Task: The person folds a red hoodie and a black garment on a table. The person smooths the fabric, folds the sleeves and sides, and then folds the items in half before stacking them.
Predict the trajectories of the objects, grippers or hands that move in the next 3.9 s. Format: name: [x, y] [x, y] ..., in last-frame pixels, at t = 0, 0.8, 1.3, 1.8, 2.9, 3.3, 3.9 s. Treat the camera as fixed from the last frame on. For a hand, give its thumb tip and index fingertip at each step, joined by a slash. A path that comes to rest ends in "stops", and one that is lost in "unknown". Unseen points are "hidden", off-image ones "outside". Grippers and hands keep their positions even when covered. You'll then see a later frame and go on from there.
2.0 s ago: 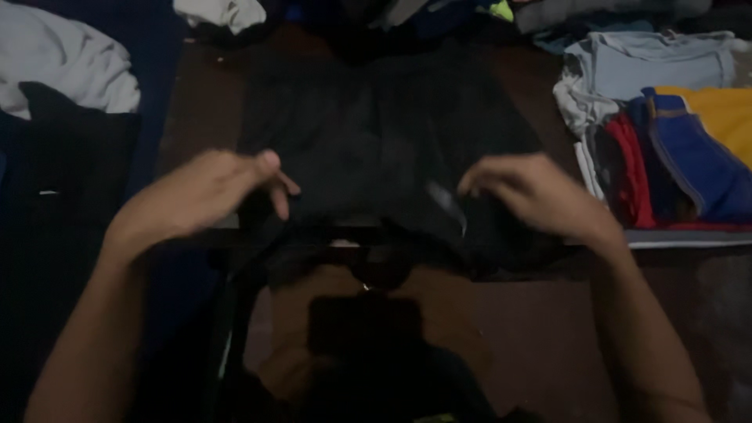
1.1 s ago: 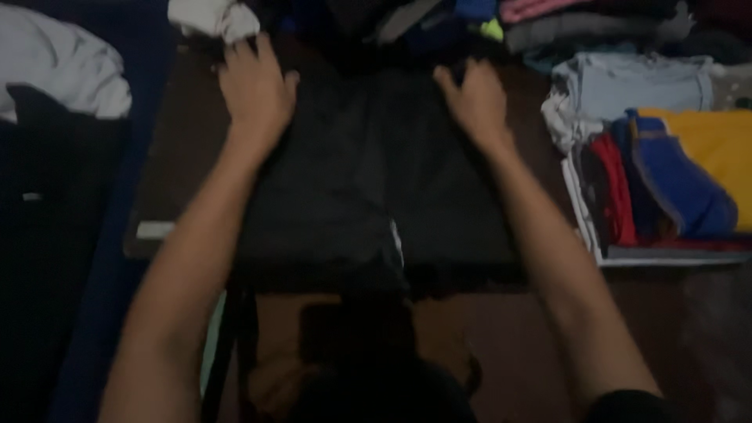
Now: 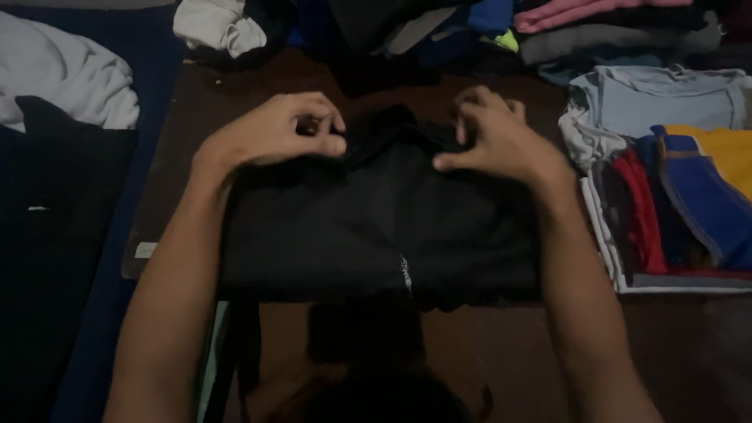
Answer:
black shorts: [382, 211] [397, 213] [375, 221] [371, 239] [393, 217] stops
left hand: [348, 153]/[320, 146] [406, 111]/[406, 88] [378, 88]/[383, 81] [371, 95]/[385, 92] [391, 98]/[393, 93] [405, 111]/[395, 99] [395, 107]/[370, 78]
right hand: [439, 167]/[467, 141] [425, 116]/[432, 97] [410, 167]/[389, 116] [359, 179]/[329, 151] [422, 106]/[423, 95] [404, 114]/[417, 92] [393, 119]/[397, 76]

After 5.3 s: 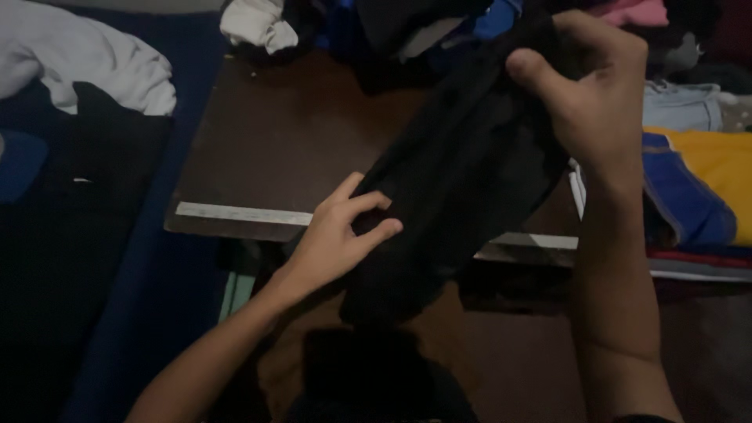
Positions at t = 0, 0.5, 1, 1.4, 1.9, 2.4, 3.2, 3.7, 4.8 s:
black shorts: [461, 176] [458, 153] [392, 166] [382, 166] [382, 150] [389, 150] [392, 152] [374, 159] [373, 153]
left hand: [398, 229]/[386, 212] [275, 208]/[269, 207] [330, 147]/[318, 118] [316, 247]/[319, 209] [288, 189]/[294, 165] [304, 222]/[300, 210] [375, 167]/[363, 117] [261, 133]/[287, 119] [265, 85]/[276, 77]
right hand: [508, 59]/[516, 47] [626, 12]/[629, 2] [488, 113]/[512, 111] [481, 105]/[509, 97] [479, 108]/[509, 98] [485, 101]/[513, 95] [491, 124]/[514, 107] [447, 117]/[448, 98] [461, 107]/[464, 97]

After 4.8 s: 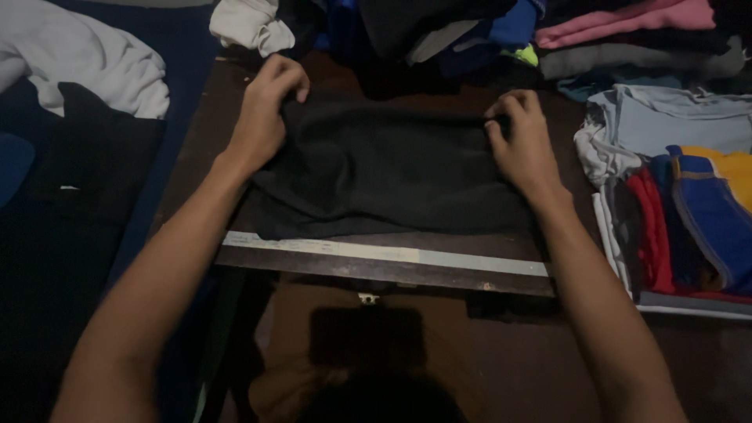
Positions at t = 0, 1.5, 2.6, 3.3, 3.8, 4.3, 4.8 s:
black shorts: [394, 168] [389, 180] [389, 185] [384, 184] [391, 178] [393, 181] [391, 156]
left hand: [286, 93]/[297, 86] [276, 93]/[298, 95] [305, 131]/[303, 129] [283, 163]/[290, 154] [295, 111]/[299, 102] [310, 107]/[285, 112] [279, 99]/[275, 82]
right hand: [490, 122]/[493, 112] [519, 117]/[520, 116] [505, 132]/[507, 113] [516, 185]/[514, 174] [516, 121]/[517, 115] [497, 126]/[503, 113] [531, 91]/[537, 72]

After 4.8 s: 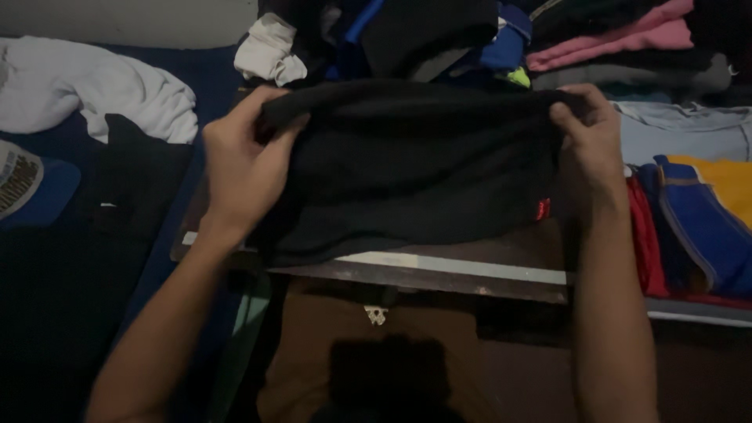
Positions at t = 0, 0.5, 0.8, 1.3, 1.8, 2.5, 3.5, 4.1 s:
black shorts: [405, 167] [420, 185] [424, 207] [409, 205] [403, 201] [403, 190] [405, 189] [416, 187]
left hand: [297, 113]/[294, 98] [320, 245]/[335, 231] [335, 212]/[344, 200] [322, 133]/[320, 112] [318, 125]/[315, 111] [297, 125]/[296, 116] [306, 105]/[303, 111] [322, 113]/[318, 112]
right hand: [548, 102]/[555, 82] [598, 163]/[595, 144] [570, 141]/[574, 129] [519, 151]/[517, 139] [515, 150]/[515, 139] [534, 134]/[532, 120] [529, 124]/[528, 114] [537, 115]/[540, 107]

